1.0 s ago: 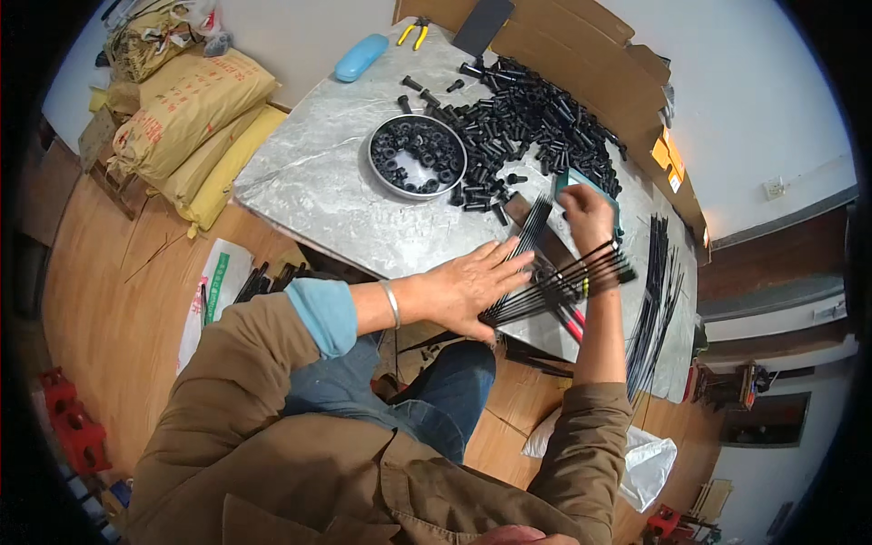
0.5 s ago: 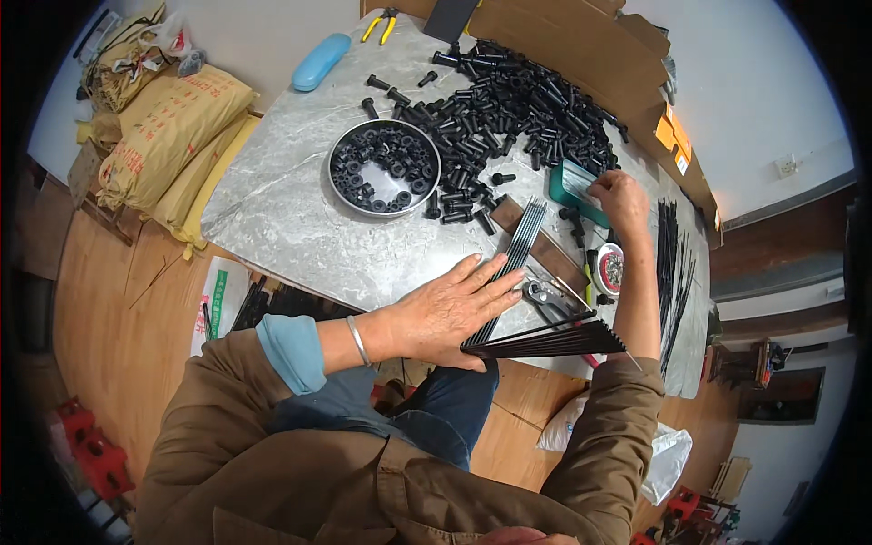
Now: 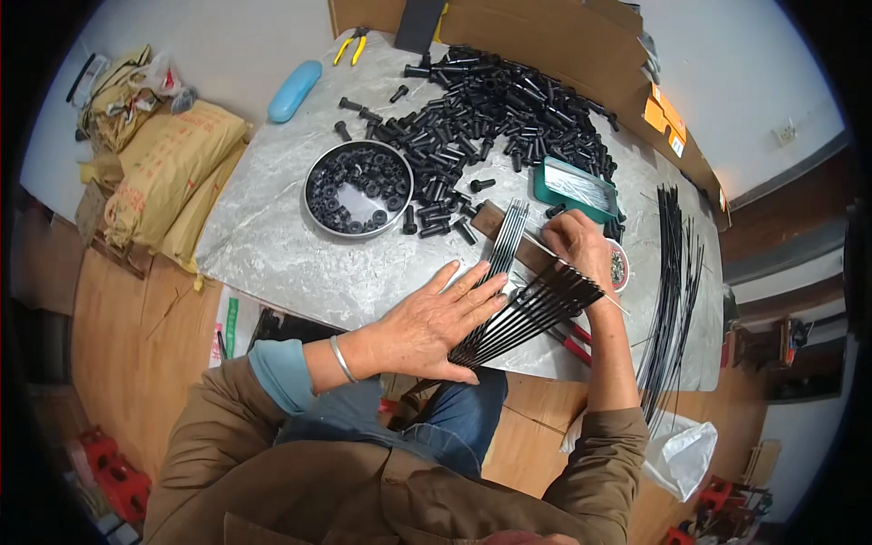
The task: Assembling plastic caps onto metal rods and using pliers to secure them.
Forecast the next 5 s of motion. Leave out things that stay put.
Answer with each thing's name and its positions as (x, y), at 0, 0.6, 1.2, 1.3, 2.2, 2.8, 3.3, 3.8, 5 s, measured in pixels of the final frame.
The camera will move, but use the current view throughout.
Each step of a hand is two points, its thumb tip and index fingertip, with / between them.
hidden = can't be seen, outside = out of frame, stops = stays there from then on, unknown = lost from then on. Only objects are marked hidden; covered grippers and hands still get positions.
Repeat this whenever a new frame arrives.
bundle of black hinged metal ribs: (493, 316) (481, 304) (477, 300) (478, 298) (490, 311) (488, 318) (484, 325) stops
thin silver wire: hidden (530, 233) (529, 229) (532, 228) (536, 224) (538, 228) (537, 223) (535, 218) (541, 216)
right hand: (550, 233)/(553, 228) (550, 243)/(545, 234) (548, 237)/(544, 227) (549, 230)/(550, 224) (554, 225)/(558, 209) (556, 234)/(556, 229) (593, 179)/(595, 179) (550, 224)/(548, 217) (566, 221)/(563, 220)

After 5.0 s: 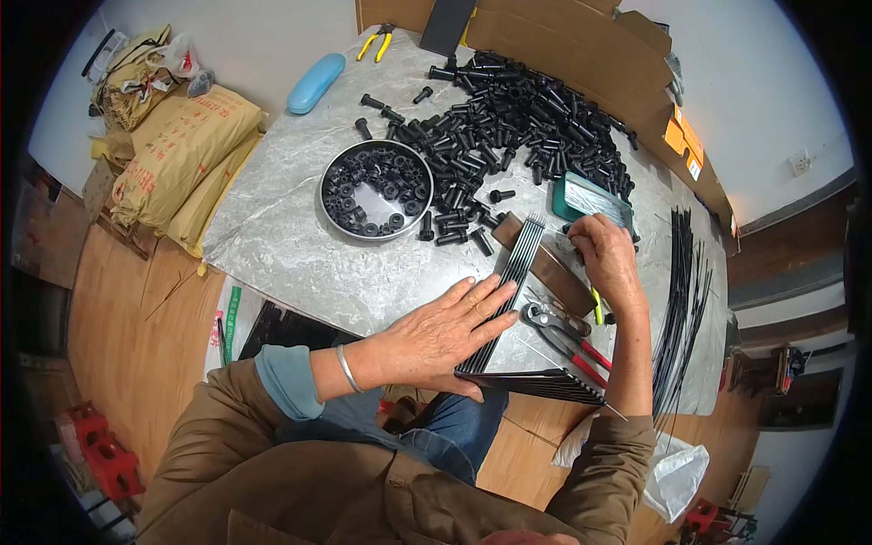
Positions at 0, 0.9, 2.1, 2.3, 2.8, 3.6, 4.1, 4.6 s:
bundle of black hinged metal ribs: (490, 338) (495, 346) (490, 357) stops
thin silver wire: (559, 232) hidden (561, 259) (560, 258) (559, 258) (559, 257) (559, 250) (549, 246)
left hand: (478, 395)/(516, 315) (466, 405)/(509, 335) (456, 399)/(515, 335) (465, 407)/(514, 335) stops
right hand: (583, 239)/(579, 237) (595, 211)/(597, 207) (586, 268)/(580, 258) (587, 267)/(581, 258) (586, 266)/(580, 257) (585, 265)/(579, 256) (581, 259)/(576, 251) (580, 257)/(574, 250)

